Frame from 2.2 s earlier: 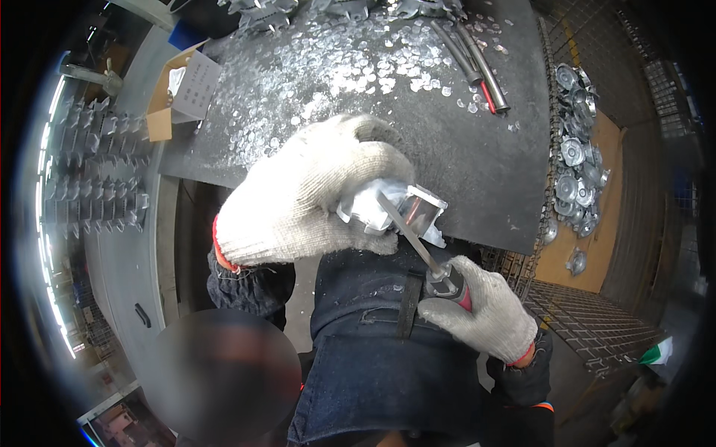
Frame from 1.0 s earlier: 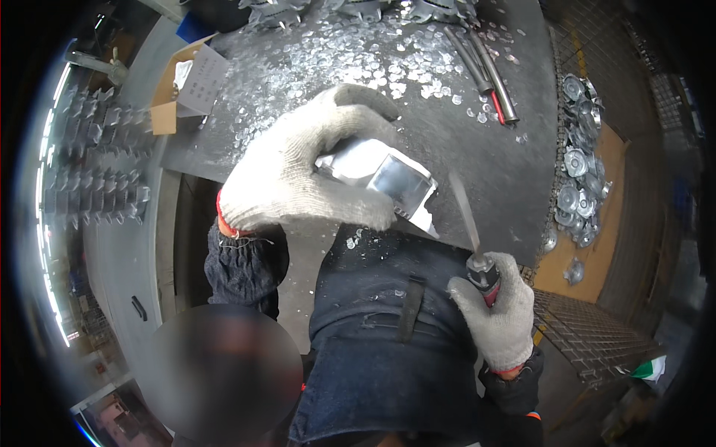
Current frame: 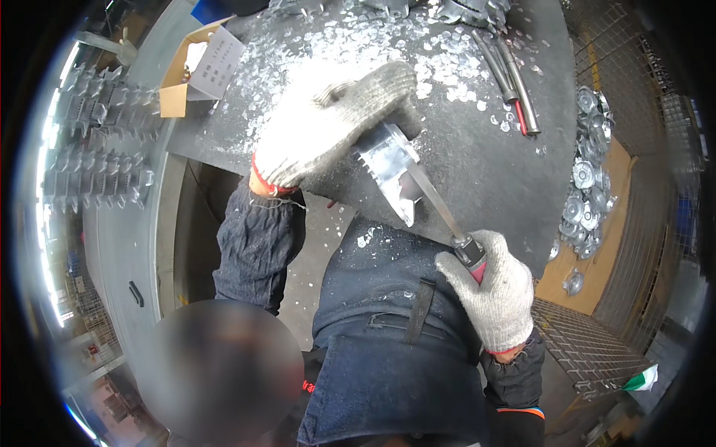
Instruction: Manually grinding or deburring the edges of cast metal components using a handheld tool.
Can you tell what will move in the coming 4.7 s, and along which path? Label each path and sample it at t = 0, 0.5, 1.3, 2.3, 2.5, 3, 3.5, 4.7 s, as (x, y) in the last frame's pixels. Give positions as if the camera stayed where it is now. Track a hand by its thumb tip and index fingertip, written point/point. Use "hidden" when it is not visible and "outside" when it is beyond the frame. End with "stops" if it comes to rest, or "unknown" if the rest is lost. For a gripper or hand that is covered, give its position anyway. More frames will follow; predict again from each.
silver cast metal part: (389, 165) (391, 179) (388, 176) (447, 169) (440, 178) (436, 184) (449, 186) (440, 179)
hand file with red and black handle: (459, 236) (440, 236) (431, 258) (458, 295) (445, 293) (435, 288) (462, 265) (460, 254)
left hand: (338, 92)/(343, 71) (363, 119)/(361, 98) (395, 128)/(393, 95) (443, 192)/(432, 128) (437, 216)/(413, 147) (430, 218)/(410, 157) (445, 207)/(444, 160) (436, 189)/(425, 160)
right hand: (437, 263)/(469, 241) (421, 267)/(453, 243) (414, 300)/(434, 260) (437, 344)/(448, 307) (423, 345)/(439, 300) (415, 340)/(426, 303) (432, 288)/(471, 278) (448, 299)/(442, 295)

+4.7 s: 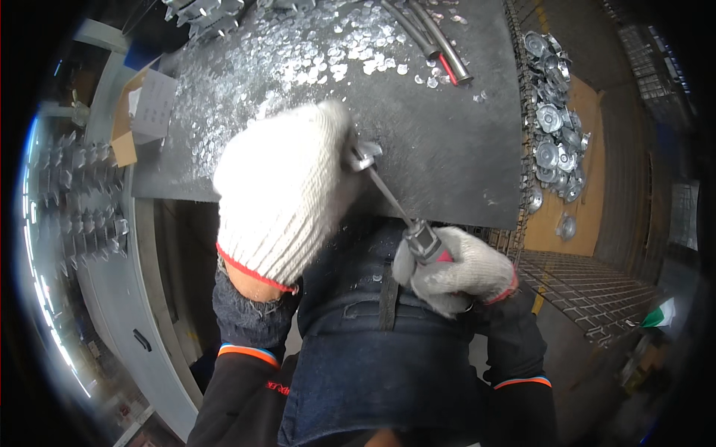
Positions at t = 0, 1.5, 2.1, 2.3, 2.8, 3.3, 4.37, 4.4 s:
silver cast metal part: (362, 153) (375, 191) (339, 119) (344, 126) (341, 146) (345, 148) (354, 165) (359, 160)
hand file with red and black handle: (409, 223) (418, 261) (449, 245) (448, 234) (426, 204) (414, 197) (452, 246) (453, 247)
left hand: (361, 164)/(342, 139) (333, 211)/(363, 154) (310, 101)/(313, 74) (307, 103)/(315, 77) (323, 89)/(314, 77) (326, 95)/(316, 77) (337, 191)/(330, 125) (344, 200)/(330, 134)
right hand: (407, 274)/(403, 270) (399, 312)/(428, 274) (420, 289)/(450, 253) (421, 274)/(451, 241) (408, 235)/(437, 206) (402, 228)/(429, 200) (430, 301)/(445, 264) (428, 303)/(443, 265)

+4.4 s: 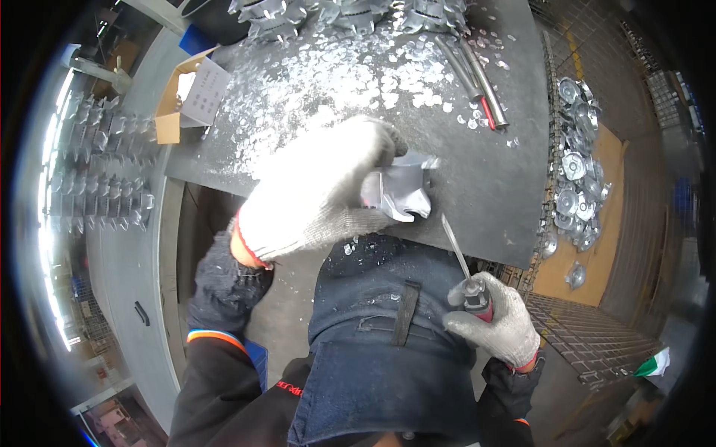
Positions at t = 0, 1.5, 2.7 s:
silver cast metal part: (401, 187) (418, 174) (415, 169)
hand file with red and black handle: (469, 277) (458, 257) (452, 242)
left hand: (380, 219)/(379, 159) (410, 212)/(394, 175) (415, 189)/(384, 150)
right hand: (439, 325)/(457, 293) (433, 280)/(467, 269) (426, 273)/(457, 250)

